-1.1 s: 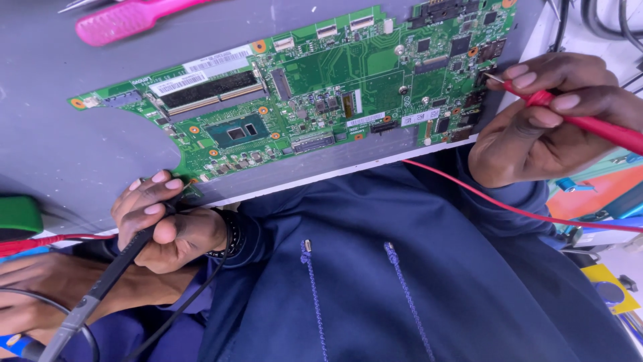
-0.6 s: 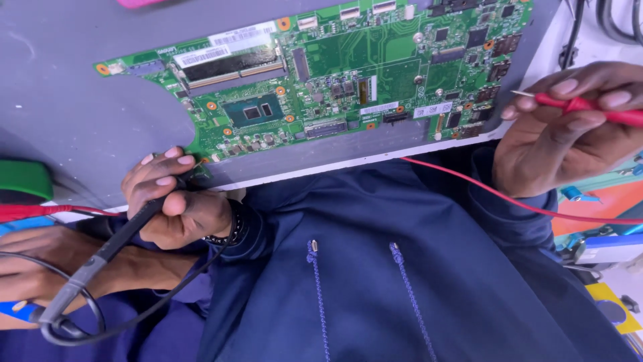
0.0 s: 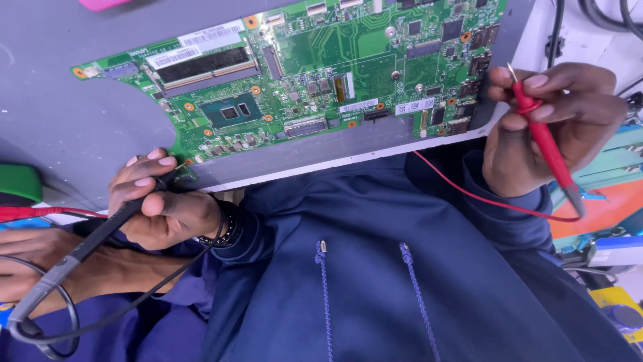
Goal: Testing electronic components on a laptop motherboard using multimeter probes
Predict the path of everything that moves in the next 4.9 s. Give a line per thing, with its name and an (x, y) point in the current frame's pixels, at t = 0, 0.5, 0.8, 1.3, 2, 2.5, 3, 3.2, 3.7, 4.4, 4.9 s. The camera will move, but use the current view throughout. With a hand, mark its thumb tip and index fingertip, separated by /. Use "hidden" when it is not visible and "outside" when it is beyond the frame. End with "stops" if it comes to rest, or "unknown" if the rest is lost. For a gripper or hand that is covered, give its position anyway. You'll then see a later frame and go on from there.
red multimeter probe: (545, 141) (554, 149) (547, 151) (548, 154) (551, 148) (545, 152) (545, 153) (542, 154) (553, 145) (547, 152) (548, 152)
black multimeter probe: (97, 236) (118, 231) stops
left hand: (147, 207)/(149, 186) (157, 209)/(157, 188) (156, 208)/(155, 190) (159, 209)/(158, 190) (157, 206)/(155, 187) stops
right hand: (513, 109)/(554, 111) (500, 127)/(521, 130) (494, 125)/(517, 128) (495, 124)/(514, 129) (492, 126)/(514, 132) (490, 129)/(510, 133) (488, 132)/(509, 134) (485, 131)/(498, 135) (499, 124)/(522, 130) (489, 127)/(508, 132) (490, 128)/(512, 132)

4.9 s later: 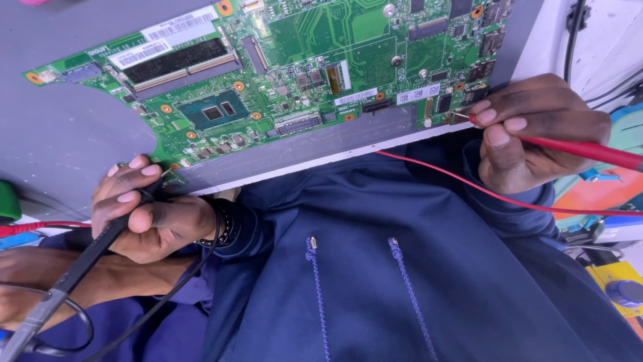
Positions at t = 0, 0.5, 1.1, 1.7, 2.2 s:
right hand: (497, 120)/(521, 124) (497, 123)/(520, 125) (493, 124)/(520, 127) (492, 119)/(509, 128) (490, 124)/(514, 130)

